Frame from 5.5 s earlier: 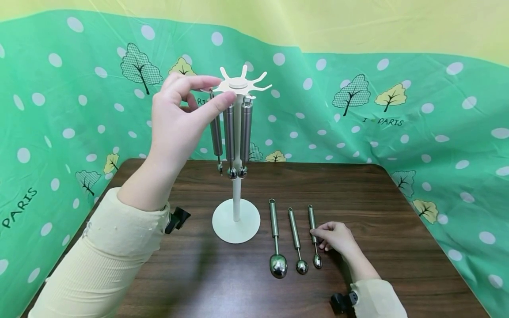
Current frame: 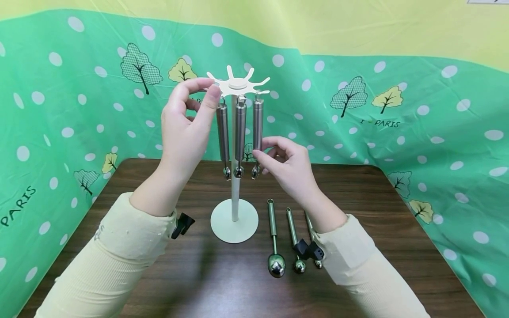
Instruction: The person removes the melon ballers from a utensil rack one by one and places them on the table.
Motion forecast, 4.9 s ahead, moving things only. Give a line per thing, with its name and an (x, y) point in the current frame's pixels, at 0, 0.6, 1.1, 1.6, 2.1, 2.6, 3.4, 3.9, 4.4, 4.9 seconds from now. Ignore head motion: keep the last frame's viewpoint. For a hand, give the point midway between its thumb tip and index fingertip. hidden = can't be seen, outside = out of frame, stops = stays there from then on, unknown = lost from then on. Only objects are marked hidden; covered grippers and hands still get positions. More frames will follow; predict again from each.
steel melon baller with narrow scoop: (258, 135) (265, 132) (278, 142) (294, 159) (300, 178) (306, 194) (322, 211) (331, 220) (331, 230) (330, 234)
right hand: (263, 149) (270, 149) (283, 160) (300, 175) (309, 191) (315, 204) (333, 219) (342, 225) (341, 235) (341, 241)

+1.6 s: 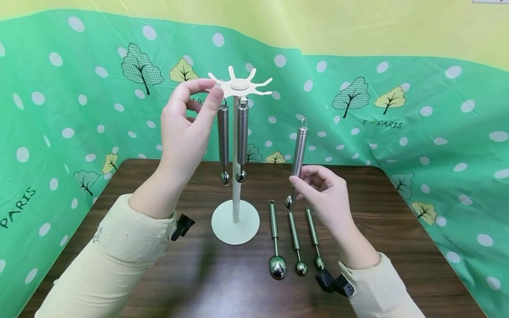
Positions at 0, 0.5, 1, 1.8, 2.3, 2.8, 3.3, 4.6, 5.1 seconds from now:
steel melon baller with narrow scoop: (298, 163) (304, 182) (309, 198) (326, 215) (335, 223) (335, 233) (333, 238) (332, 238) (336, 247)
right hand: (302, 177) (311, 193) (317, 206) (335, 221) (344, 226) (343, 237) (343, 243) (343, 242) (341, 229)

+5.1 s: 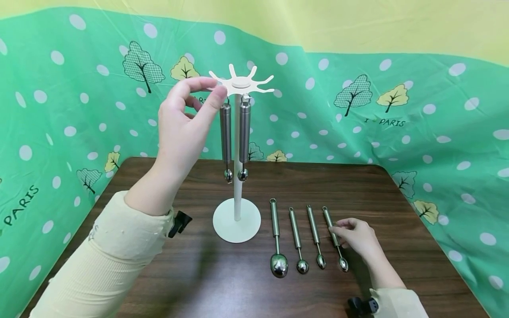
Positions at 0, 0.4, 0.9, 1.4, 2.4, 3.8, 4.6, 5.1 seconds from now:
steel melon baller with round scoop: (244, 138) (244, 138) (244, 138) (244, 138) (244, 138) (250, 140) (261, 142) (278, 160)
left hand: (228, 85) (228, 87) (232, 89) (231, 86) (212, 75) stops
right hand: (342, 228) (333, 219) (321, 212) (307, 205) (286, 180) (254, 148) (264, 154) (282, 170)

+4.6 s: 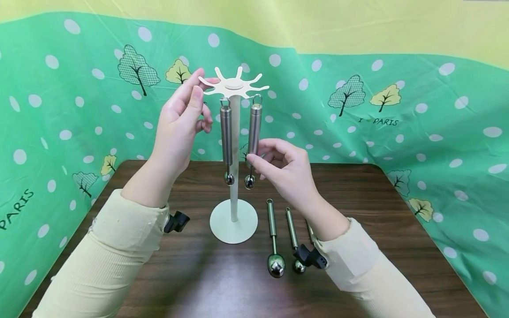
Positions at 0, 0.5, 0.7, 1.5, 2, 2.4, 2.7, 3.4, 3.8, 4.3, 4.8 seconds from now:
steel melon baller with round scoop: (254, 141) (271, 158) (281, 165) (318, 180) (333, 190) (338, 203) (344, 215) (344, 231) (347, 236) stops
right hand: (258, 154) (277, 169) (288, 175) (323, 187) (341, 194) (348, 205) (352, 215) (354, 232) (356, 237) stops

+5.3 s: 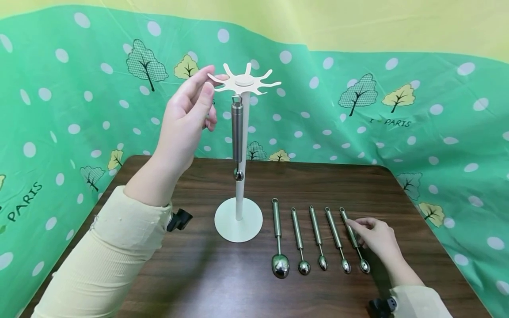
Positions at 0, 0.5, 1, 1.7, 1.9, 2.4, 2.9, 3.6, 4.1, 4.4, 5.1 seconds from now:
steel melon baller with small scoop: (238, 139) (238, 139) (238, 139) (238, 139) (238, 139) (238, 139) (238, 139) (257, 140) (260, 141) (266, 141) (305, 154)
left hand: (221, 74) (221, 75) (224, 81) (227, 82) (222, 78) (212, 66) (218, 64) (224, 72) stops
right hand: (361, 223) (343, 207) (324, 201) (307, 183) (304, 178) (292, 163) (274, 155) (265, 148) (262, 148) (268, 150) (305, 161)

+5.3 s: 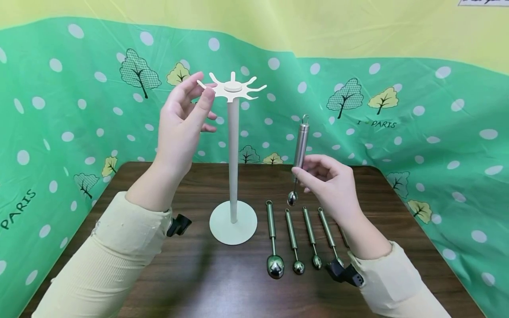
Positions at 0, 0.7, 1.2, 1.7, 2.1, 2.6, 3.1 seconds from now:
steel melon baller with small scoop: (299, 160) (332, 185) (349, 200) (359, 214) (362, 226) (362, 234) (362, 236)
left hand: (215, 80) (209, 89) (195, 110) (175, 142) (170, 163) (177, 188) (183, 205)
right hand: (305, 166) (340, 188) (357, 200) (367, 212) (371, 225) (371, 232) (372, 234)

